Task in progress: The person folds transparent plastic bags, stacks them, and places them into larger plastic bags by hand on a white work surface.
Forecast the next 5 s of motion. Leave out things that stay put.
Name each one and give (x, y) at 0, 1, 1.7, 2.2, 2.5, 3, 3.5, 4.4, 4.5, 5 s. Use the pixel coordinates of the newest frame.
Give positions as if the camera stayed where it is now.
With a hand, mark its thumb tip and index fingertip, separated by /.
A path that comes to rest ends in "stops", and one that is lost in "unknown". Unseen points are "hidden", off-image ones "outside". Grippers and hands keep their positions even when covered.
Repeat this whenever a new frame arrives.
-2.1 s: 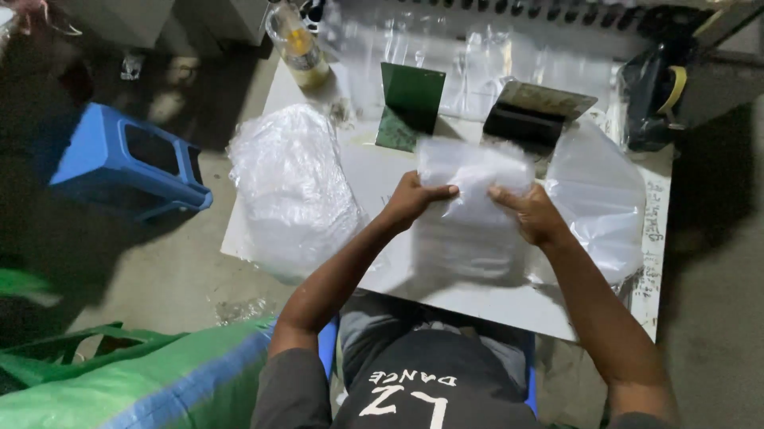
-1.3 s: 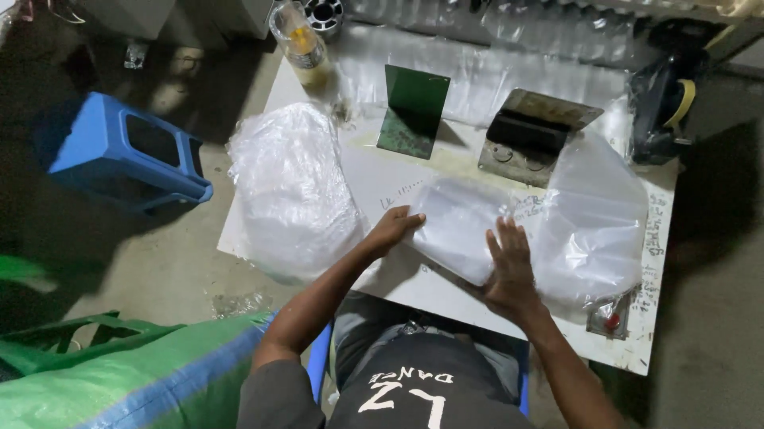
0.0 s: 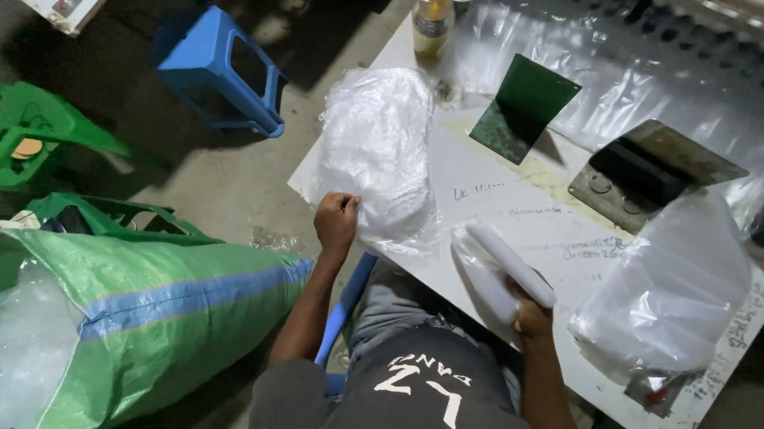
stack of clear plastic bags: (501, 272) (563, 294) (570, 277) (539, 250) (549, 239) (514, 234) (525, 216) (527, 220) (532, 220) (527, 226)
stack of clear plastic bags: (663, 286) (663, 286) (663, 286) (663, 286) (663, 286) (663, 286) (663, 286) (663, 294) (643, 292) (569, 341)
thin clear packing bag: (372, 191) (556, 243) (562, 249) (542, 250) (552, 253) (526, 242) (547, 232) (538, 230) (540, 229) (528, 230)
left hand: (362, 200)/(355, 203) (522, 242)/(502, 220) (529, 245)/(532, 237) (556, 299)/(557, 299) (546, 362)/(553, 354) (511, 227)/(515, 196) (494, 202)/(501, 177) (479, 212)/(482, 189) (496, 224)/(498, 197) (547, 343)/(563, 328)
right hand: (513, 286)/(517, 271) (567, 320)/(570, 298) (559, 290)/(563, 271) (551, 286)/(555, 281) (546, 269)/(572, 254) (526, 255)/(549, 225) (486, 193)/(498, 167) outside/(745, 275) (720, 264)/(708, 263) (610, 386)/(610, 360)

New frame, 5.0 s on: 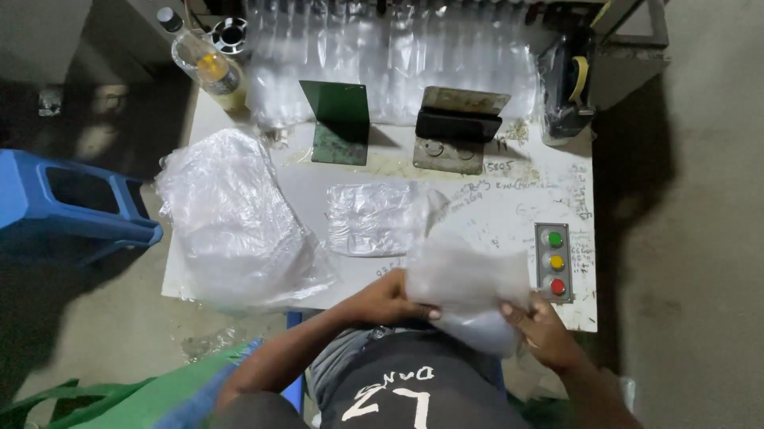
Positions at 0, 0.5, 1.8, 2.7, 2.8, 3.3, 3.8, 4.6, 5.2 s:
stack of clear plastic bags: (372, 218) (372, 218) (362, 230) (380, 235) (377, 234) (387, 287) (420, 288) (455, 277) (417, 265)
stack of clear plastic bags: (468, 290) (417, 356) (374, 217) (389, 221) (389, 220) (409, 259) (435, 262) (468, 265) (431, 251)
thin clear packing bag: hidden hidden hidden hidden hidden (255, 248) (321, 240) (436, 235) (412, 248)
left hand: (437, 309)/(448, 287) (390, 302)/(389, 304) (362, 215)/(353, 185) (365, 213)/(335, 191) (366, 214)/(330, 190) (282, 261)/(271, 257) (321, 247)/(322, 239) (379, 245)/(377, 233) (381, 252)/(381, 242)
right hand: (505, 311)/(501, 287) (436, 357)/(400, 346) (360, 212)/(363, 186) (390, 216)/(389, 205) (378, 235)/(379, 214) (422, 299)/(401, 259) (441, 288)/(441, 259) (473, 288)/(473, 261) (424, 261)/(420, 250)

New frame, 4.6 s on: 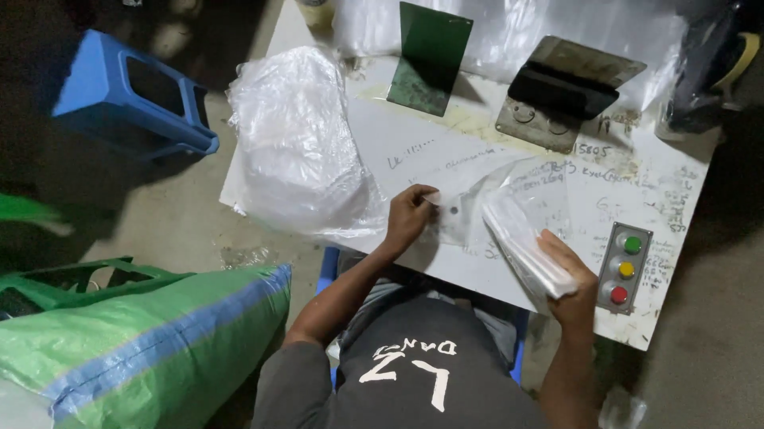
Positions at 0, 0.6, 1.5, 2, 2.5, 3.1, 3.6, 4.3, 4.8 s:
stack of clear plastic bags: (521, 253) (480, 231) (465, 190) (457, 213) (466, 207) (466, 250) (469, 271) (461, 250) (465, 174)
stack of clear plastic bags: (529, 244) (493, 220) (471, 187) (457, 213) (466, 207) (466, 250) (469, 271) (461, 250) (465, 174)
thin clear packing bag: (501, 205) (474, 213) (470, 190) (474, 215) (492, 210) (468, 231) (469, 271) (461, 250) (465, 174)
left hand: (438, 201)/(438, 189) (437, 210)/(440, 199) (504, 261)/(506, 254) (481, 265)/(489, 233) (453, 206)/(460, 179) (460, 220)/(462, 210) (471, 231)/(467, 214) (468, 222)/(463, 221) (453, 196)/(452, 184)
right hand: (534, 269)/(540, 241) (486, 229)/(483, 217) (514, 215)/(501, 211) (527, 199)/(529, 184) (411, 204)/(436, 165) (477, 223)/(484, 204) (492, 235)/(498, 219) (577, 195)/(573, 196) (742, 84)/(733, 106)

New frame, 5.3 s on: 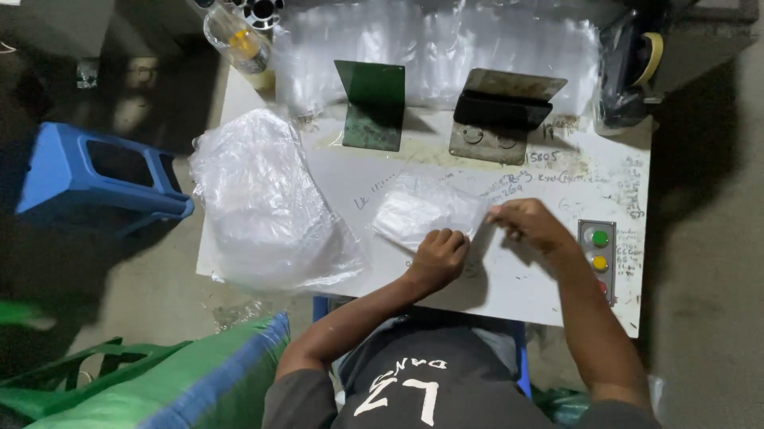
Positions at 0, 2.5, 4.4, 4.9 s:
stack of clear plastic bags: (513, 50) (513, 50) (573, 193) (568, 199)
stack of clear plastic bags: (349, 50) (349, 50) (341, 97) (431, 259)
right hand: (493, 211)/(499, 222) (453, 221)/(453, 218) (552, 262)/(552, 219) (507, 239)/(471, 240)

